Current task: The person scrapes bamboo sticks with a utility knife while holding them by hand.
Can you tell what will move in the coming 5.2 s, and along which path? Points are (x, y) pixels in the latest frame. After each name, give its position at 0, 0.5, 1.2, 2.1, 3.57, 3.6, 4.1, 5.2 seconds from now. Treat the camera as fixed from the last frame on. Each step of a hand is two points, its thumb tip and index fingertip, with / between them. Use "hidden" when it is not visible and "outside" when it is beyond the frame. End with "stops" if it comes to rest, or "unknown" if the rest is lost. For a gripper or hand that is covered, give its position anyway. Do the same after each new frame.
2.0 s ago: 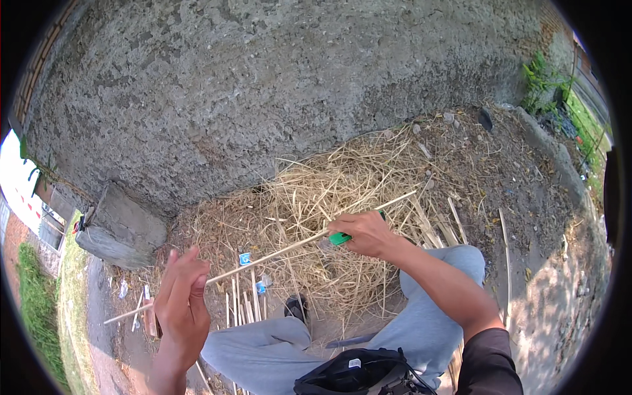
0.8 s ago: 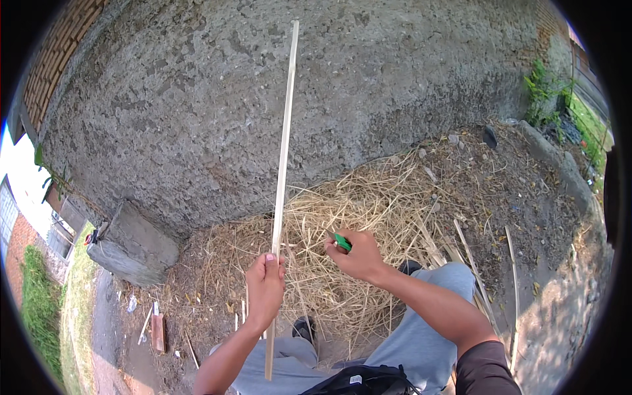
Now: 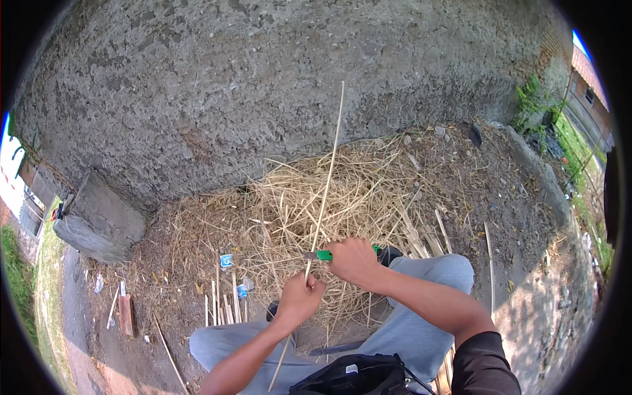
long flat bamboo strip: (318, 229) (317, 239) (326, 263) (275, 272) (334, 208) (337, 207) (351, 194) (366, 187)
green utility knife: (334, 255) (337, 248) (368, 211) (387, 217) (377, 198) (380, 197) (395, 188) (408, 186)
left hand: (324, 281)/(313, 292) (317, 283)/(311, 284) (302, 330)/(295, 329) (244, 383)/(242, 384) outside/(311, 384) outside/(306, 377) outside/(292, 387) (259, 272)/(252, 266)
right hand: (334, 255)/(336, 256) (336, 245)/(339, 247) (366, 212)/(367, 213) (381, 221)/(383, 218) (357, 180)/(359, 187) (359, 178)/(361, 186) (377, 167)/(378, 177) (394, 162)/(395, 172)

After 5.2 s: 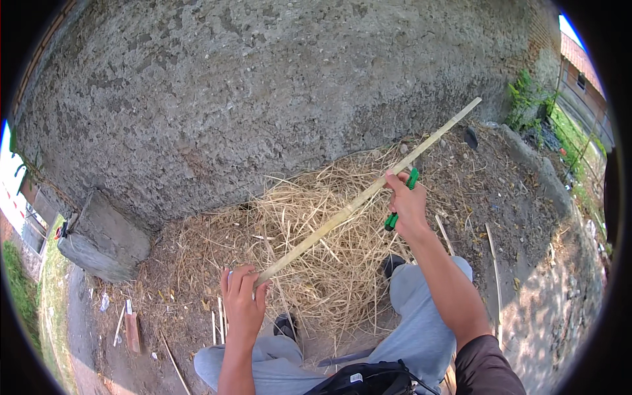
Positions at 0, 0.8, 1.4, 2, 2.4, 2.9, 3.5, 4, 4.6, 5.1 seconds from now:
long flat bamboo strip: (363, 197) (367, 195) (372, 191) (380, 186) (377, 184) (362, 193) (361, 192) (329, 216) (309, 273) (291, 259)
green utility knife: (405, 194) (402, 196) (403, 196) (397, 196) (394, 198) (382, 206) (374, 212) (390, 198) (338, 260) (348, 252)
left hand: (264, 285)/(257, 279) (265, 287)/(256, 282) (265, 286)/(264, 284) (298, 296)/(282, 279) (320, 293)/(303, 273) (311, 283)/(294, 265) (307, 277)/(289, 257) (241, 275)/(241, 265) (270, 341)/(256, 309) (286, 277)/(282, 271)
right hand: (389, 172)/(391, 181) (387, 173)/(388, 183) (385, 171)/(386, 186) (381, 178)/(378, 186) (374, 181)/(373, 187) (361, 194)/(359, 198) (348, 205)/(346, 206) (374, 178)/(366, 174) (322, 240)/(307, 252) (325, 239)/(314, 242)

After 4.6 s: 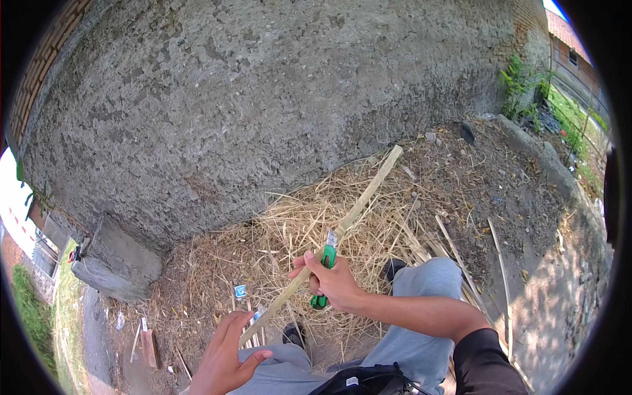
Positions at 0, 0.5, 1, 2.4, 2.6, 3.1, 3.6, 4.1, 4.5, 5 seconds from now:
long flat bamboo strip: (296, 282) (282, 272) (300, 301) (297, 301) (299, 304) (308, 308) stops
green utility knife: (325, 270) (334, 262) (337, 264) (321, 281) (319, 286) (322, 289) stops
left hand: (263, 344)/(248, 316) (278, 287)/(276, 283) (293, 333)/(291, 329) (312, 303)/(305, 317) (314, 308)/(307, 324) (318, 311)/(313, 320) (315, 314)/(308, 318) (315, 311)/(308, 314) stops
right hand: (308, 252)/(296, 264) (311, 251)/(303, 255) (312, 261)/(311, 266) (315, 285)/(314, 275) (316, 291)/(315, 283) (318, 292)/(319, 287) (320, 295)/(324, 292) (322, 298)/(322, 289) (319, 296)/(320, 283) (319, 298)/(320, 292)

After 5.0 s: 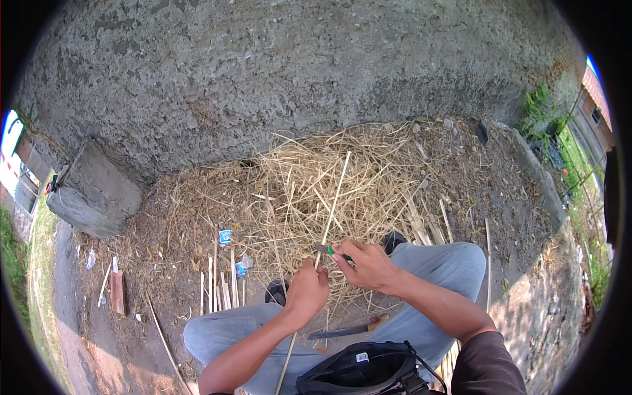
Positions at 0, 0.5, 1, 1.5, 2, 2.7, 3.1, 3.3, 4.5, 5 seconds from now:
long flat bamboo strip: (316, 267) (317, 263) (329, 277) (317, 260) (319, 263) (339, 302) (308, 264) (310, 266) (324, 295) (308, 275)
green utility knife: (340, 254) (340, 248) (363, 211) (352, 240) (347, 243) (404, 181) (373, 227) (347, 245) (381, 193) (359, 236)
left hand: (322, 272)/(315, 273) (322, 269)/(314, 271) (328, 285)/(323, 285) (318, 273)/(313, 273) (321, 277)/(316, 275) (326, 306)/(320, 302) (307, 280)/(303, 278) (311, 280)/(305, 278) (320, 304)/(314, 300) (307, 292)/(301, 291)
right hand: (337, 258)/(339, 252) (338, 253)/(342, 247) (366, 209)/(367, 207) (347, 242)/(357, 240) (344, 248)/(352, 246) (390, 185)/(394, 188) (369, 225)/(376, 227) (341, 248)/(349, 244) (370, 196)/(375, 198) (354, 234)/(360, 236)

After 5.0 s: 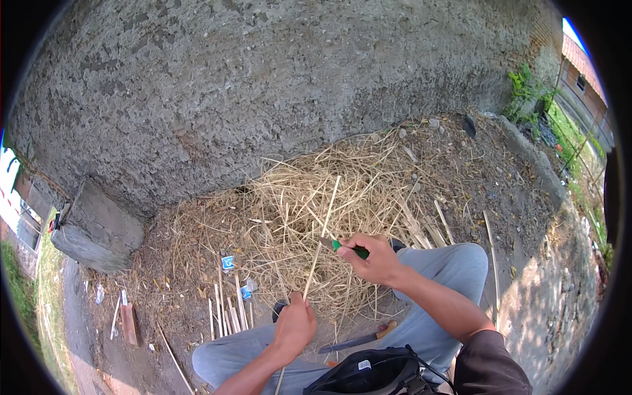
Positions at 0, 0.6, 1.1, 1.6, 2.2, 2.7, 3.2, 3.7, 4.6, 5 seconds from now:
long flat bamboo strip: (306, 291) (315, 309) (297, 298) (303, 297) (315, 319) (310, 300) (310, 295) (314, 305) (308, 290) (307, 291)
green utility knife: (350, 249) (362, 222) (342, 246) (336, 261) (375, 208) (343, 266) (333, 284) (345, 244) (331, 280) (330, 270)
left hand: (306, 308)/(301, 307) (318, 324)/(311, 319) (299, 310)/(295, 308) (313, 306)/(304, 311) (320, 327)/(309, 332) (305, 305)/(310, 317) (308, 301)/(308, 312) (312, 307)/(311, 318) (304, 292)/(309, 311) (305, 295)/(312, 316)
right hand: (343, 248)/(351, 248) (356, 225)/(362, 227) (335, 248)/(345, 250) (328, 267)/(336, 262) (370, 209)/(374, 213) (337, 265)/(346, 266) (329, 289)/(336, 283) (343, 250)/(348, 249) (325, 282)/(334, 277) (325, 275)/(329, 268)

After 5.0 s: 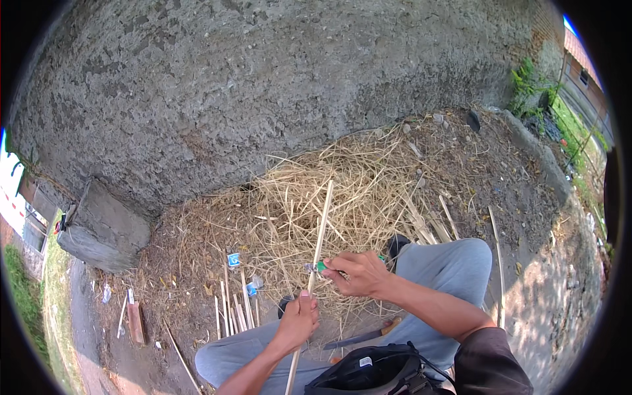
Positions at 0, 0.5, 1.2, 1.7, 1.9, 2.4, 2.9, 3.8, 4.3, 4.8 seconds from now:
long flat bamboo strip: (310, 287) (314, 306) (305, 292) (307, 291) (307, 295) (306, 291) (302, 301) (306, 298) (307, 303) (299, 299)
green utility knife: (333, 266) (352, 229) (326, 274) (327, 281) (328, 276) (329, 264) (329, 269) (329, 280) (337, 249) (371, 229)
left hand: (308, 291)/(315, 312) (310, 309)/(314, 330) (302, 295)/(305, 308) (305, 296)/(306, 306) (307, 299)/(307, 308) (306, 300)/(308, 312) (303, 311)/(305, 322) (305, 304)/(305, 314) (308, 314)/(307, 325) (294, 300)/(297, 319)
right hand: (327, 271)/(332, 265) (348, 228)/(354, 229) (318, 277)/(327, 274) (319, 286)/(326, 280) (321, 281)/(328, 278) (323, 263)/(329, 261) (382, 205)/(387, 213) (324, 283)/(333, 280) (336, 244)/(343, 243) (359, 229)/(368, 233)

